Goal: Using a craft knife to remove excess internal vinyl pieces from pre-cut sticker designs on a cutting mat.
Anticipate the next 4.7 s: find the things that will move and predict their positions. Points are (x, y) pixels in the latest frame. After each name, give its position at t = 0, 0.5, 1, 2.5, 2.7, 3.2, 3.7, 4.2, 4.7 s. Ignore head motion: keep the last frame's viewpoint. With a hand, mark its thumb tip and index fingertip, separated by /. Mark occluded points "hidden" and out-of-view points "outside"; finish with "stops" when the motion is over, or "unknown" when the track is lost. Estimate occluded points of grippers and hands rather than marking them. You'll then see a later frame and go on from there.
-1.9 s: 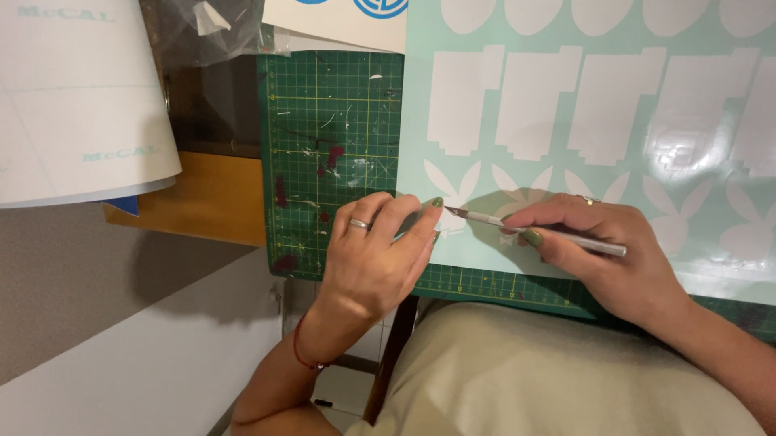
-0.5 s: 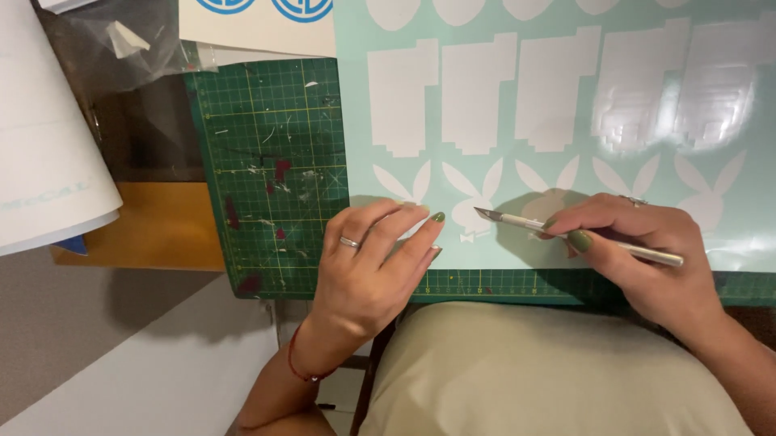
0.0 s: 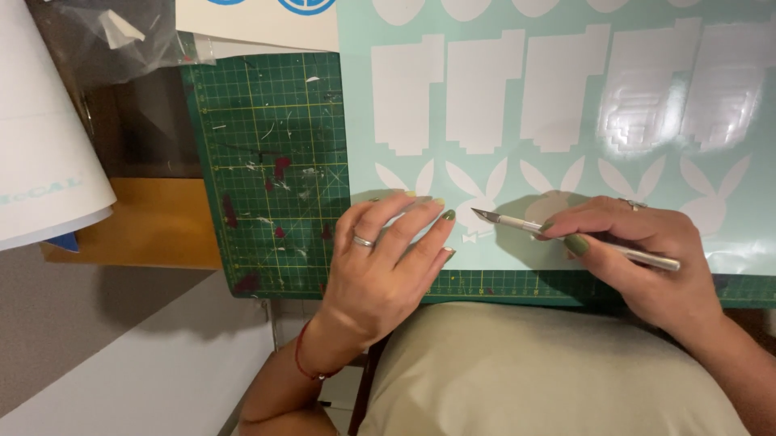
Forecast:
silver craft knife: (576, 239) (570, 240) (629, 264) (653, 248) (655, 247) (731, 278) (746, 258) (742, 257) (739, 256)
left hand: (445, 232)/(448, 224) (459, 238)/(460, 220) (485, 240)/(497, 258) (528, 231)/(542, 216) (527, 237)/(543, 216) (556, 215)/(591, 246) (586, 207)/(616, 232) (598, 222)/(623, 218) (591, 232)/(633, 216)
right hand: (574, 239)/(551, 238) (568, 243)/(544, 242) (637, 259)/(596, 271) (655, 249)/(627, 241) (654, 251)/(628, 240) (750, 280)/(696, 271) (749, 251)/(720, 249) (746, 253)/(715, 246) (741, 257)/(713, 248)

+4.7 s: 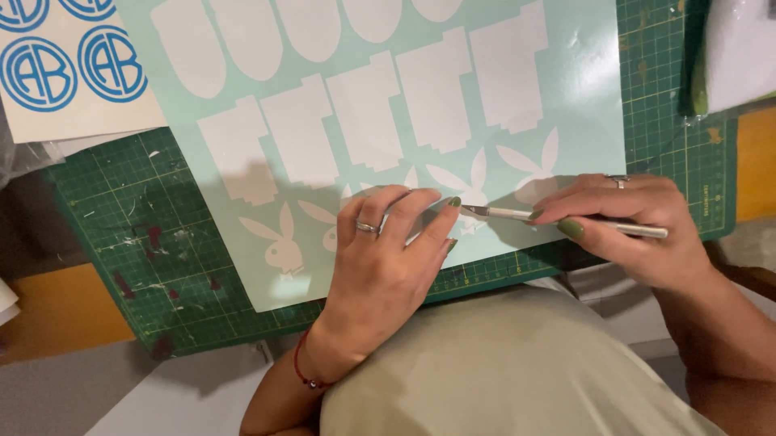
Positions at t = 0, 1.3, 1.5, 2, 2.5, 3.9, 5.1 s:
silver craft knife: (564, 220) (646, 202) (644, 203) (646, 202) (643, 202) (740, 226) (710, 2)
left hand: (440, 227)/(452, 209) (502, 209)/(512, 202) (502, 207)/(513, 198) (504, 212)/(518, 189) (505, 210)/(526, 185) (433, 216)/(451, 230) outside/(486, 31)
right hand: (565, 221)/(543, 217) (632, 194)/(618, 206) (631, 194)/(619, 207) (632, 194)/(619, 205) (628, 200)/(613, 204) outside/(728, 229) outside

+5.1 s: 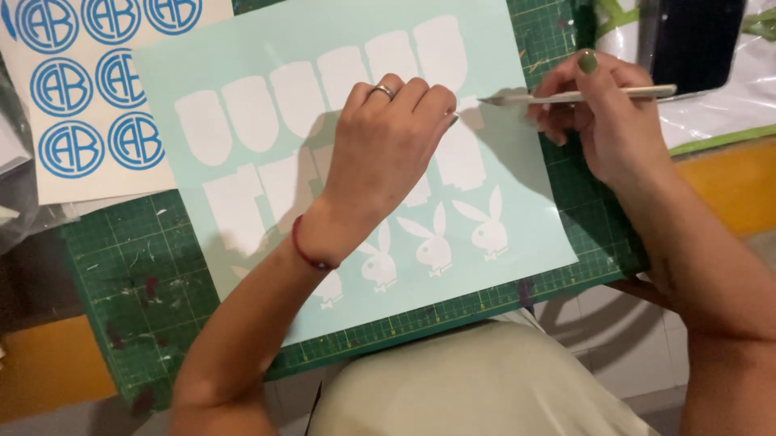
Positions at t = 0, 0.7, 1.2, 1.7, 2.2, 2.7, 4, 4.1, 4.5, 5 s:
silver craft knife: (577, 97) (568, 95) (568, 97) (559, 101) (560, 102) (560, 103) (552, 110) (551, 110) (562, 104) (556, 107)
white vinyl scraps: hidden hidden hidden hidden hidden hidden (427, 93) (429, 92) (425, 115) (422, 122)
left hand: (440, 95)/(429, 116) (442, 127)/(445, 116) (447, 121)/(475, 99) (438, 122)/(469, 92) (441, 126)/(460, 84) (439, 131)/(462, 83) (410, 101)/(425, 57) (409, 99)/(423, 56) (404, 122)/(439, 113) (413, 125)/(423, 136)
right hand: (580, 64)/(548, 92) (547, 66)/(540, 98) (545, 66)/(536, 102) (535, 78)/(529, 104) (540, 78)/(534, 101) (533, 79)/(528, 107) (530, 84)/(525, 116) (528, 85)/(525, 117) (540, 77)/(536, 113) (532, 83)/(528, 114)

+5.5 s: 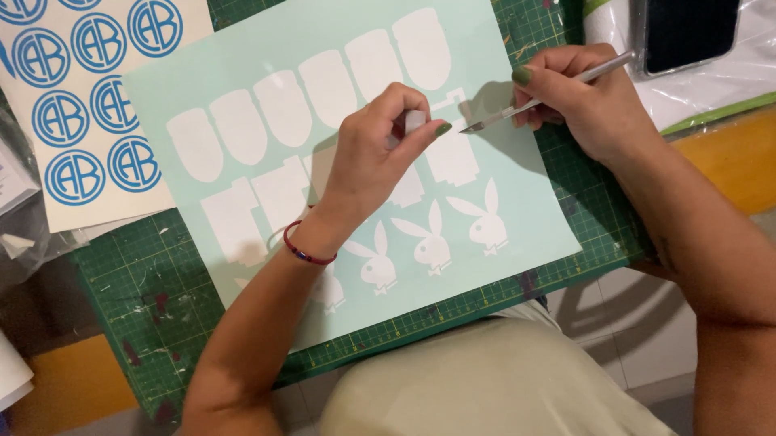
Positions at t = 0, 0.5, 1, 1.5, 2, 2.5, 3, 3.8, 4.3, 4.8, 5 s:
white vinyl scraps: (413, 121) (413, 123) (413, 125) (413, 127) (406, 121) (405, 119) (407, 138) (424, 146) (408, 127) (413, 131) (416, 140)
left hand: (440, 123)/(418, 130) (436, 134)/(454, 117) (444, 134)/(447, 133) (423, 133)/(435, 136) (430, 122)/(427, 119) (414, 121)/(440, 92) (447, 137)/(428, 140) (443, 141)/(446, 143) (430, 133)/(429, 134) (430, 134)/(447, 129) (426, 140)/(452, 142)
right hand: (514, 74)/(515, 104) (510, 82)/(512, 111) (517, 74)/(518, 105) (511, 78)/(513, 108) (524, 75)/(521, 108) (523, 79)/(523, 112) (514, 77)/(517, 113) (511, 85)/(514, 116) (511, 85)/(514, 116) (522, 86)/(526, 120) (522, 88)/(523, 120)

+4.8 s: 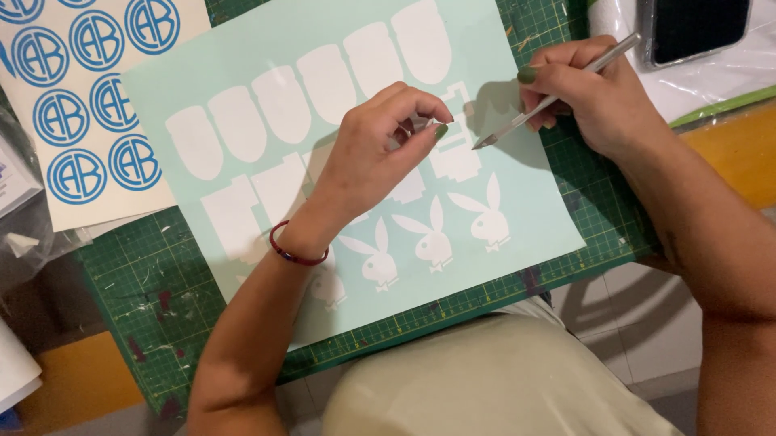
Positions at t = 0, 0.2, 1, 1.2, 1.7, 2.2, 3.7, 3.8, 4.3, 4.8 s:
silver craft knife: (555, 94) (554, 96) (550, 99) (549, 99) (550, 100) (550, 101) (547, 107) stops
white vinyl scraps: (412, 126) (415, 135) (417, 149) (419, 145) hidden hidden hidden hidden (434, 153) (431, 150)
left hand: (430, 129)/(447, 124) (426, 135)/(452, 137) (449, 145)/(428, 153) (448, 143)/(439, 149) (447, 151)/(465, 143) (455, 148)/(454, 152) (452, 155)/(453, 156) (451, 154)/(452, 155) (445, 154)/(449, 159) (439, 155)/(440, 159)
right hand: (525, 78)/(529, 113) (525, 80)/(526, 114) (513, 84)/(519, 115) (513, 82)/(517, 116) (515, 84)/(519, 117) (513, 86)/(517, 117) (510, 92)/(514, 124) stops

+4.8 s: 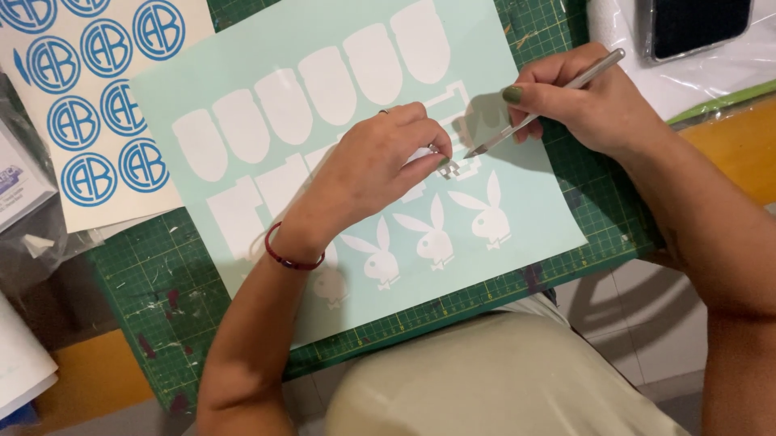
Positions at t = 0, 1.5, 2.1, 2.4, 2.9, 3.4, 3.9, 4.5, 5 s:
silver craft knife: (543, 107) (528, 75) (484, 89) (480, 90) (475, 93) (474, 94) (467, 98) (466, 96) (474, 99)
white vinyl scraps: (430, 150) (316, 54) (314, 102) hidden hidden hidden (369, 137) (351, 141) (329, 105)
left hand: (439, 155)/(440, 159) (330, 73)/(314, 67) (286, 97)/(320, 103) (239, 111)/(265, 126) (350, 132)/(349, 149) (368, 146)/(392, 140) (383, 138)/(384, 133) (340, 131)/(344, 130) (307, 117)/(310, 117)
right hand: (505, 91)/(512, 123) (514, 47)/(512, 77) (451, 64)/(457, 106) (447, 66)/(453, 106) (439, 74)/(445, 110) (437, 74)/(447, 113) (430, 80)/(440, 109) (455, 50)/(446, 105) (445, 70)/(461, 111)

